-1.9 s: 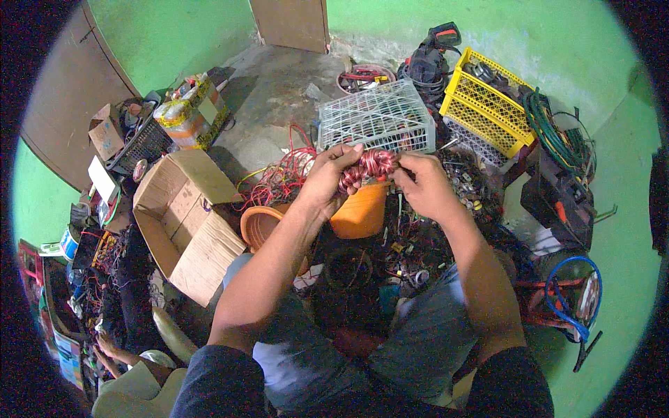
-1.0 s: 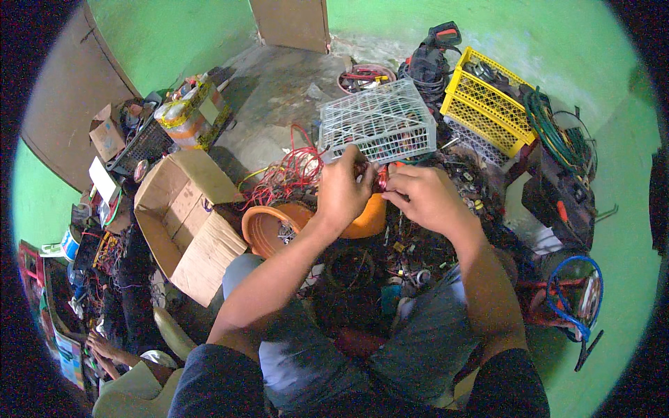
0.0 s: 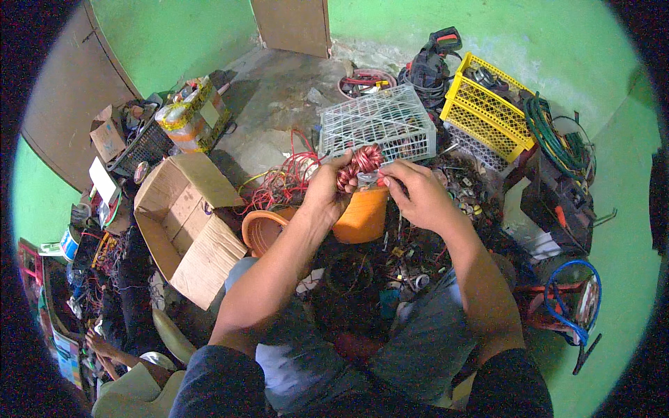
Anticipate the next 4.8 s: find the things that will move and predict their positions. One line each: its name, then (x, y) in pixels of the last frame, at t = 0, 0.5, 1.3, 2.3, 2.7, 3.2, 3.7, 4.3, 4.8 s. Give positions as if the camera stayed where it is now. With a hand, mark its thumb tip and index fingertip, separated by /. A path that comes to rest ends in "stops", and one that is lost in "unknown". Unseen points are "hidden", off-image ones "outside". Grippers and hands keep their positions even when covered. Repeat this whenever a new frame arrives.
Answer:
tightly wound copper wire bundle: (361, 164) (366, 170) (393, 202) (361, 167) (380, 194) (380, 183) (362, 166) (363, 163) (363, 160)
left hand: (348, 151)/(353, 158) (353, 154)/(342, 160) (393, 185)/(382, 179) (348, 146)/(338, 153) (378, 173)/(367, 170) (375, 160)/(377, 167) (352, 157)/(361, 156) (351, 155)/(359, 156) (352, 154)/(360, 147)
right hand: (389, 179)/(386, 174) (389, 191)/(386, 187) (417, 172)/(418, 169) (383, 195)/(382, 187) (400, 202)/(404, 194) (407, 172)/(408, 167) (388, 181)/(380, 168) (397, 172)/(391, 164) (397, 166)/(397, 151)

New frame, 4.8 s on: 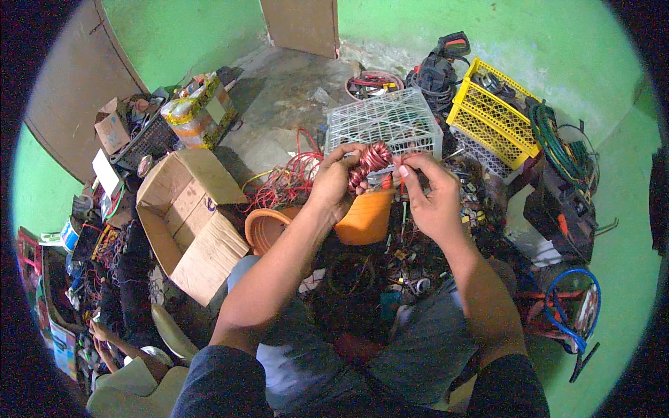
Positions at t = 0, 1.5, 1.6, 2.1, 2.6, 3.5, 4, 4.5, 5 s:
tightly wound copper wire bundle: (370, 162) (374, 168) (374, 166) (387, 191) (399, 201) (380, 250) (357, 145) (337, 149) (410, 231)
left hand: (359, 156)/(367, 149) (367, 154)/(375, 153) (368, 153)/(375, 153) (389, 174)/(393, 179) (399, 190)/(399, 192) (397, 237)/(396, 241) (343, 135)/(351, 139) (346, 144)/(340, 147) (411, 241)/(414, 230)
right hand: (405, 169)/(405, 154) (401, 167)/(399, 153) (404, 167)/(401, 153) (418, 160)/(417, 147) (442, 147)/(437, 138) (549, 140)/(547, 137) (465, 144)/(462, 139) (450, 167)/(445, 155) (527, 128)/(527, 122)

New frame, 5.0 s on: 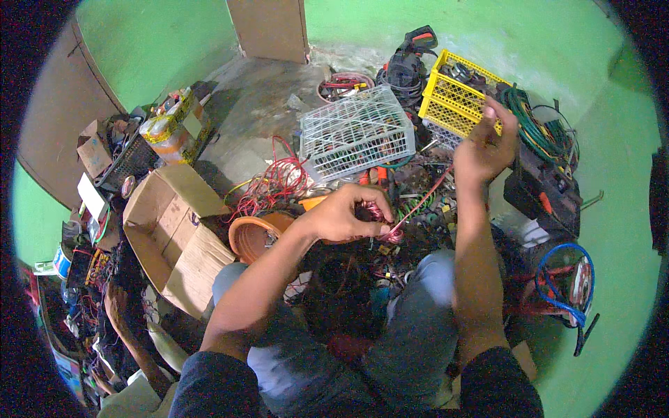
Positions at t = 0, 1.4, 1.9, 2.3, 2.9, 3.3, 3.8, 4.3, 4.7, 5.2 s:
tightly wound copper wire bundle: (383, 222) (370, 201) (370, 197) (343, 166) (336, 165) (336, 163) (336, 162) (338, 167) (338, 170) (343, 170)
left hand: (386, 232)/(388, 221) (380, 204)/(382, 192) (366, 178)/(375, 178) (335, 151)/(345, 157) (332, 150)/(337, 154) (329, 148)/(335, 156) (328, 149)/(334, 156) (333, 150)/(339, 155) (336, 154)/(341, 156) (338, 154)/(342, 159)
right hand: (489, 108)/(490, 103) (404, 119)/(399, 108) (391, 134)/(385, 128) (380, 140)/(375, 136) (360, 158)/(355, 153) (359, 163)/(361, 152) (360, 165)/(362, 152) (356, 168)/(357, 157) (352, 173)/(352, 164) (359, 161)/(357, 154)

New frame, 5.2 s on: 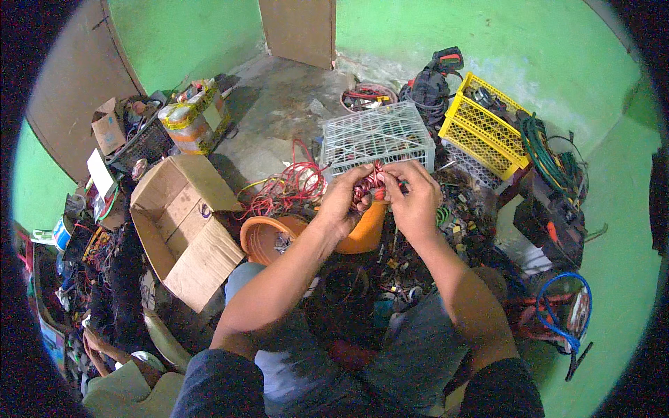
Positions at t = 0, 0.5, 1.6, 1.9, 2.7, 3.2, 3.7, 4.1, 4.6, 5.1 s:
tightly wound copper wire bundle: (370, 183) (366, 190) (362, 179) (348, 158) (300, 159) (358, 159) (487, 195) (572, 268) (578, 301) (580, 309)
left hand: (366, 166)/(370, 171) (365, 168)/(371, 171) (352, 166)/(362, 152) (330, 159)/(338, 153) (287, 160)/(288, 149) (327, 167)/(335, 156) (462, 195)/(460, 187) (547, 270)/(554, 254) (559, 304)/(571, 285) (505, 238)/(510, 218)
right hand: (388, 176)/(387, 169) (383, 184)/(380, 172) (368, 186)/(371, 160) (355, 166)/(362, 146) (322, 165)/(320, 141) (373, 155)/(373, 152) (496, 198)/(498, 192) (575, 281)/(582, 277) (575, 316)/(583, 317) (564, 290)/(575, 282)

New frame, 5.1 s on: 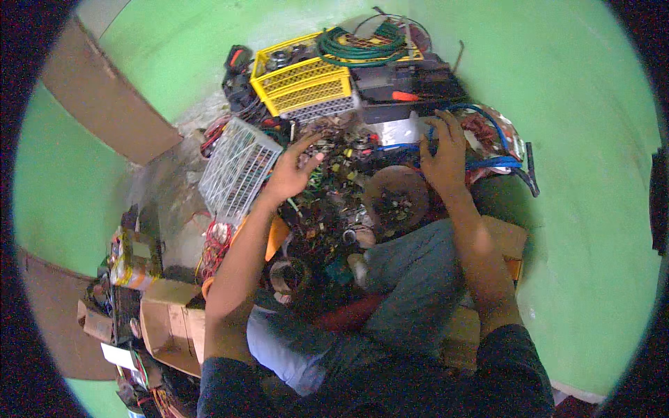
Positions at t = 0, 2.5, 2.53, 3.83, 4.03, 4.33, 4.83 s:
long loose copper wire: hidden (309, 222) (304, 222) (257, 154) (246, 155) (274, 142) (237, 145)
left hand: (322, 158)/(319, 139) (309, 231)/(307, 228) (305, 229)/(303, 226) (266, 209)/(256, 186) (298, 210)/(278, 168) (296, 190)/(298, 191) (213, 149)/(225, 153)
right hand: (428, 137)/(432, 121) (324, 218)/(318, 211) (320, 215)/(314, 208) (241, 121)/(252, 130) (233, 110)/(237, 124) (257, 78)/(253, 95) (257, 151)/(263, 155)

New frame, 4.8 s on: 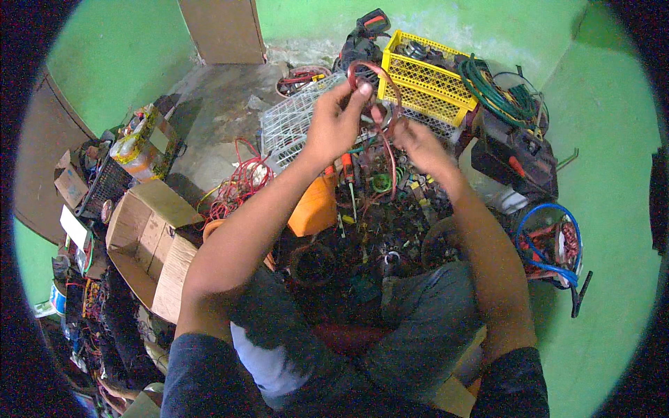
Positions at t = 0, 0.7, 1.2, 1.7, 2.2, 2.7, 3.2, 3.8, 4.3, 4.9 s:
long loose copper wire: (383, 104) (340, 130) (356, 121) (278, 72) (294, 127) (304, 118) (259, 124) (320, 143) (312, 149) (257, 131)
left hand: (368, 87)/(371, 102) (341, 114)/(350, 122) (358, 110)/(361, 121) (285, 66)/(304, 83) (313, 106)/(322, 124) (327, 92)/(337, 108) (284, 93)/(302, 103) (361, 137)/(360, 139) (335, 123)/(340, 143) (276, 84)/(294, 98)
right hand: (393, 125)/(388, 132) (399, 85)/(392, 98) (400, 73)/(394, 76) (322, 181)/(322, 167) (419, 46)/(386, 61) (363, 120)/(365, 115) (371, 68)/(353, 84) (374, 68)/(352, 74) (362, 77)/(345, 77) (354, 105)/(347, 118)

